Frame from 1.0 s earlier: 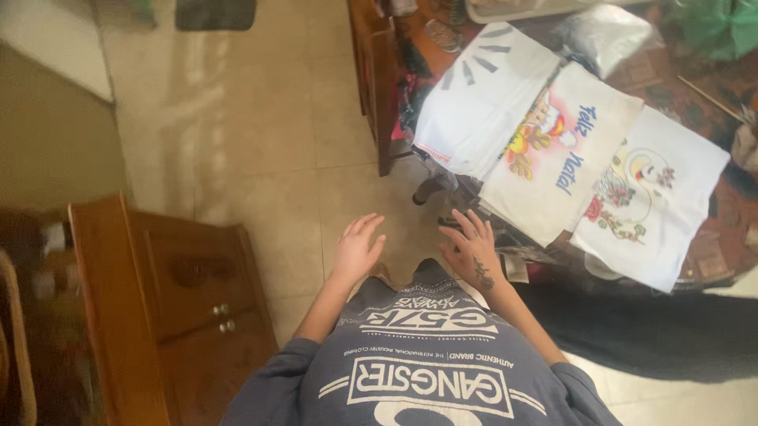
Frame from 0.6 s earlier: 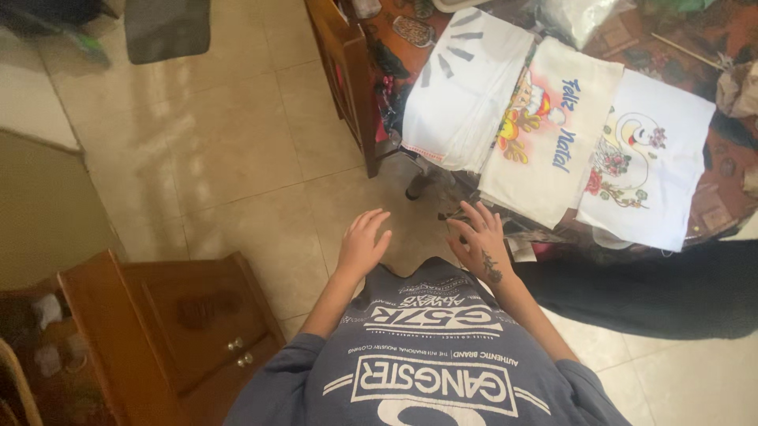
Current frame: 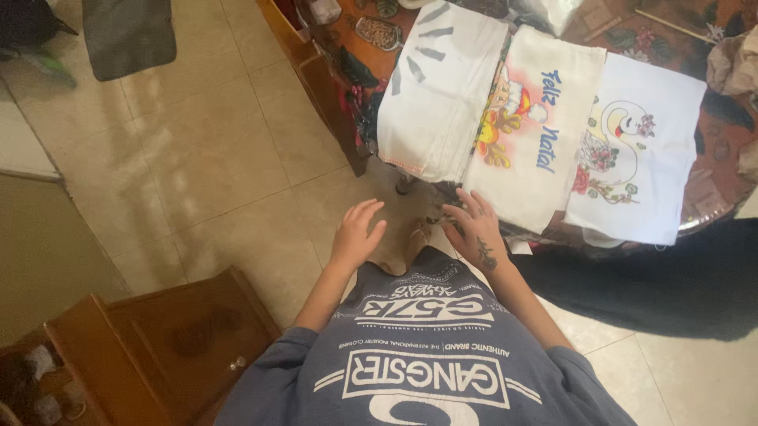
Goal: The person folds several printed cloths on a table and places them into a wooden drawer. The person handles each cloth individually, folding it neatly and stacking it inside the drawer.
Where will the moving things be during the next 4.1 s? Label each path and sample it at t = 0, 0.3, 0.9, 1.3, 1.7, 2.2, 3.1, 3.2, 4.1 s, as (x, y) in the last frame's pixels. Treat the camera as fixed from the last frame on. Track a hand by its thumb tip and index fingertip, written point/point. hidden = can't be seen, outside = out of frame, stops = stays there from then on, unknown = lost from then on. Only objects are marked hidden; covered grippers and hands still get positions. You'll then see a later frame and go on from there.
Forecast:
folded white cloth with gray stripes: (441, 93) (441, 93) (441, 93) (441, 93) (441, 93) (441, 93) (433, 96) (433, 97) (430, 109)
left hand: (383, 225)/(380, 205) (390, 191)/(386, 172) (412, 158)/(406, 142) (410, 136)/(406, 120) (403, 115)/(401, 98) (400, 107)/(386, 87) (399, 86)/(405, 88) (398, 89)/(403, 90) (407, 98)/(397, 63)
right hand: (446, 229)/(447, 208) (449, 193)/(451, 174) (468, 160)/(468, 144) (474, 157)/(476, 142) (473, 153)/(477, 138) (466, 147)/(472, 134) (465, 141)/(469, 131) (465, 138)/(469, 128) (461, 121)/(473, 112)

